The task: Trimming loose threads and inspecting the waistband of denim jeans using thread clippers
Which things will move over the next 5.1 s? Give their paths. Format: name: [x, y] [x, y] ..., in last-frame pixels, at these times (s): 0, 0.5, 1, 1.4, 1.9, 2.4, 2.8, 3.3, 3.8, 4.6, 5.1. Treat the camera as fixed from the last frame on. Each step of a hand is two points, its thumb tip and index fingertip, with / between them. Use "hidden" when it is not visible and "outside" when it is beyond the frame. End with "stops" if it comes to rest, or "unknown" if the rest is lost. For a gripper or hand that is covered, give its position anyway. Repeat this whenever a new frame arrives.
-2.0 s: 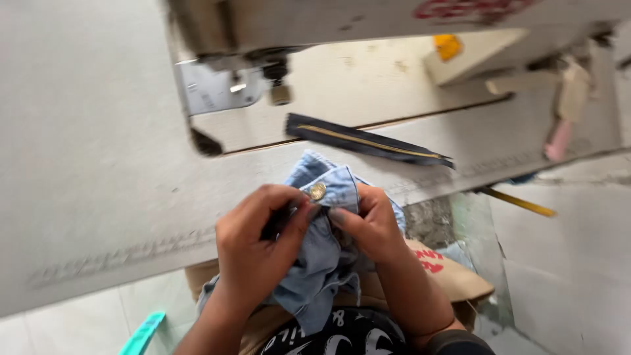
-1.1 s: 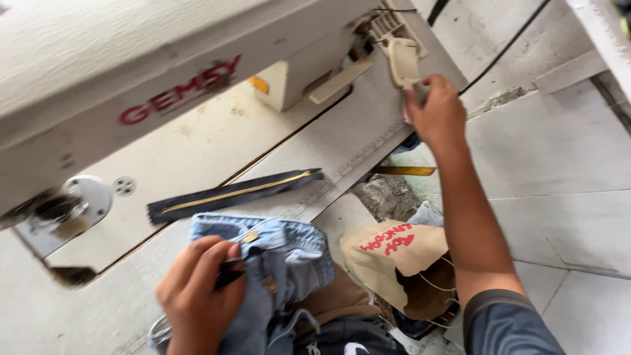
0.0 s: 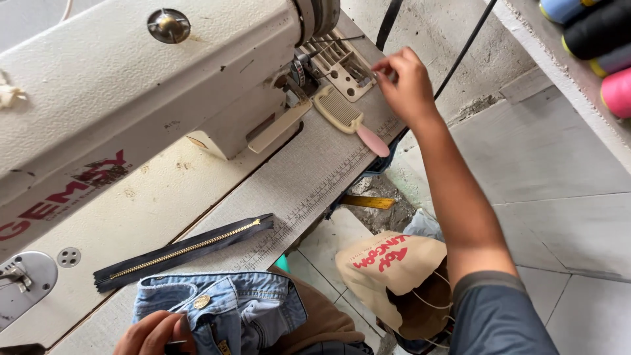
light blue denim jeans: [222, 314] [221, 320] [221, 320] [221, 320] [221, 320] [214, 334] [221, 340] [209, 354] [212, 353] [210, 352] [202, 354]
black thread clippers: [175, 347] outside outside outside stops
double-edge razor blade: hidden [363, 65] [380, 110] outside outside outside outside outside outside outside hidden
right hand: [378, 76]/[375, 73] [361, 74]/[363, 60] [379, 120]/[382, 103] outside outside/[216, 329] outside outside outside outside outside outside

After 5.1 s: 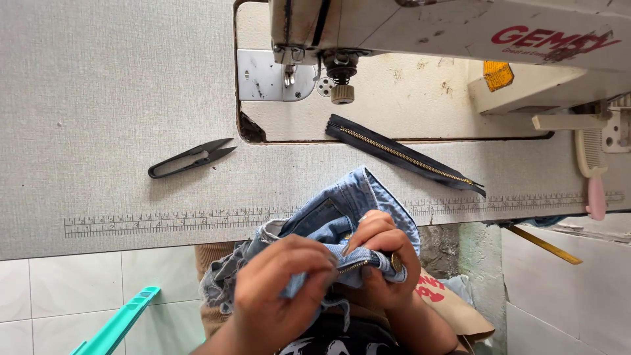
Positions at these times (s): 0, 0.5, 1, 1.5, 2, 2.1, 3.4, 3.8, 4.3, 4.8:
light blue denim jeans: [325, 242] [324, 234] [304, 232] [307, 233] [314, 231] [315, 232] [320, 229] [325, 253] [324, 256] [338, 255]
black thread clippers: [191, 159] [191, 159] [191, 159] [191, 159] [191, 159] [191, 159] [191, 159] [191, 159] [223, 168] [260, 213]
double-edge razor blade: hidden hidden hidden hidden hidden hidden hidden [303, 194] [272, 177] [272, 177]
left hand: [330, 266]/[327, 262] [356, 315]/[360, 300] [342, 302]/[344, 292] [323, 287]/[328, 278] [329, 250]/[323, 253] [333, 251]/[327, 256] [337, 248]/[331, 264] [307, 202]/[295, 193] [220, 173]/[220, 154] [356, 259]/[353, 219]
right hand: [368, 268]/[365, 254] [382, 259]/[361, 249] [350, 251]/[346, 244] [364, 257]/[363, 251] [358, 244]/[357, 243] [357, 245]/[355, 242] [353, 240]/[347, 235] [369, 254]/[360, 246] [375, 269]/[376, 260] [378, 270]/[397, 239]

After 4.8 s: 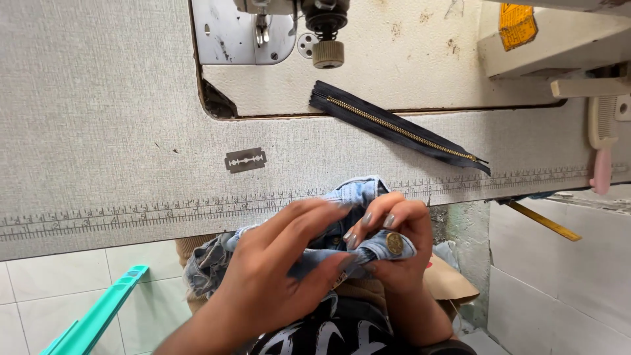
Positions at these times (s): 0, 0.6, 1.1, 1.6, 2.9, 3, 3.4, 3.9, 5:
light blue denim jeans: [325, 251] [335, 222] [360, 272] [336, 231] [339, 208] [338, 208] [335, 206] [339, 202] [335, 200]
black thread clippers: [231, 208] [314, 316] [272, 354] [218, 220] hidden hidden hidden hidden hidden
left hand: [347, 257]/[343, 210] [362, 317]/[355, 271] [319, 311]/[277, 304] [268, 224]/[216, 185] [325, 239]/[316, 232] [324, 237]/[314, 232] [323, 231]/[313, 229] [330, 224]/[317, 221] [325, 228]/[313, 214]
right hand: [371, 264]/[392, 227] [329, 295]/[335, 274] [393, 280]/[390, 265] [345, 227]/[343, 222] [344, 208]/[340, 213] [343, 208]/[338, 211] [340, 205]/[337, 208] [348, 208]/[334, 199] [338, 207]/[331, 196]

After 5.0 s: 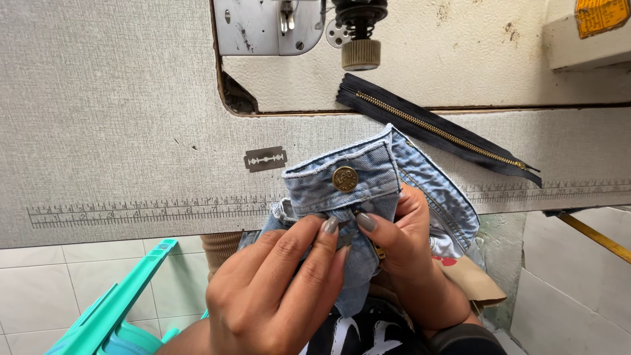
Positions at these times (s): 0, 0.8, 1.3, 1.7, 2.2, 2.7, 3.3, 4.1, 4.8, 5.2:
light blue denim jeans: [357, 212] [373, 208] [364, 203] [360, 205] stops
left hand: [343, 248]/[331, 230] [359, 228]/[353, 217] [352, 231]/[343, 218] [355, 233]/[344, 219] [358, 232]/[344, 216] [355, 216]/[345, 210] [348, 219]/[341, 212] [351, 223]/[344, 214] [350, 229]/[341, 217] [350, 224]/[339, 212]
right hand: [360, 218]/[353, 203] [376, 212]/[368, 178] [370, 208]/[360, 191] [368, 207]/[359, 189] [365, 206]/[356, 190] [363, 201]/[361, 206] [363, 203]/[356, 191] [362, 205]/[355, 194] [363, 208]/[359, 196] [362, 208]/[362, 198]

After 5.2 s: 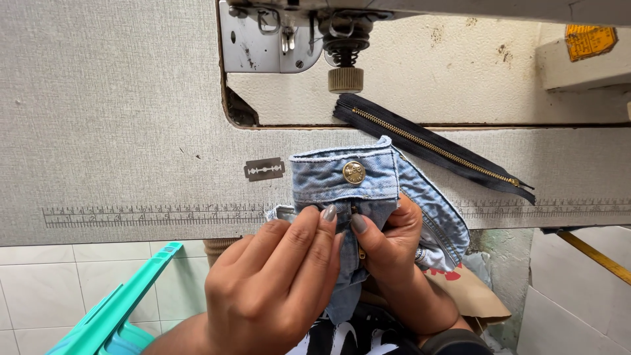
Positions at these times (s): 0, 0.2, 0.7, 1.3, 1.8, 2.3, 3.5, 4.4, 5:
light blue denim jeans: [350, 217] [350, 217] [355, 219] [352, 219] [353, 216] [349, 218] [349, 218] [350, 219] [330, 237]
left hand: [339, 232]/[330, 221] [342, 233]/[330, 221] [341, 233]/[337, 224] [342, 232]/[330, 226] [338, 227]/[335, 214] [328, 222]/[327, 214] [334, 222]/[330, 225] [335, 230]/[332, 218] [247, 196]/[227, 179]
right hand: [357, 218]/[358, 208] [357, 217]/[358, 207] [362, 218]/[358, 202] [359, 217]/[357, 200] [361, 215]/[357, 205] [362, 214]/[361, 209] [357, 213]/[358, 210] [359, 214]/[357, 205] [356, 200]/[350, 193]

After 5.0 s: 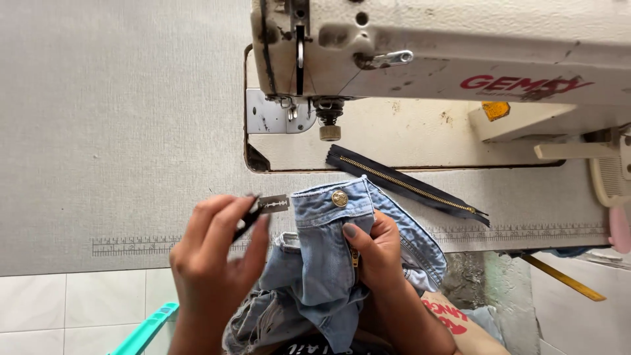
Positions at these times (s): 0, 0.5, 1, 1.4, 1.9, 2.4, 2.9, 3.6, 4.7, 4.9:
light blue denim jeans: [327, 261] [328, 265] [326, 261] [365, 264] [351, 284] [391, 279] [375, 268] [359, 267] [352, 258] [350, 259]
black thread clippers: [246, 220] [209, 189] [202, 197] stops
double-edge razor blade: [274, 204] [274, 204] [274, 204] [274, 204] [274, 204] [274, 204] [274, 204] [274, 204] [323, 243] [321, 246]
left hand: [265, 215]/[252, 202] [235, 202]/[232, 184] [331, 305]/[327, 297] [379, 303]/[380, 304] [332, 295]/[340, 283] [392, 298]/[414, 290] [340, 272]/[336, 261] [307, 240]/[306, 227] [315, 246]/[314, 240] [314, 253]/[314, 243]
right hand: [347, 228]/[343, 224] [346, 236]/[337, 227] [337, 241]/[338, 243] [386, 304]/[385, 286] [365, 292]/[356, 272] [424, 311]/[427, 287] [349, 269]/[354, 265] [346, 257]/[355, 259] [338, 250]/[346, 256] [336, 251]/[347, 261]

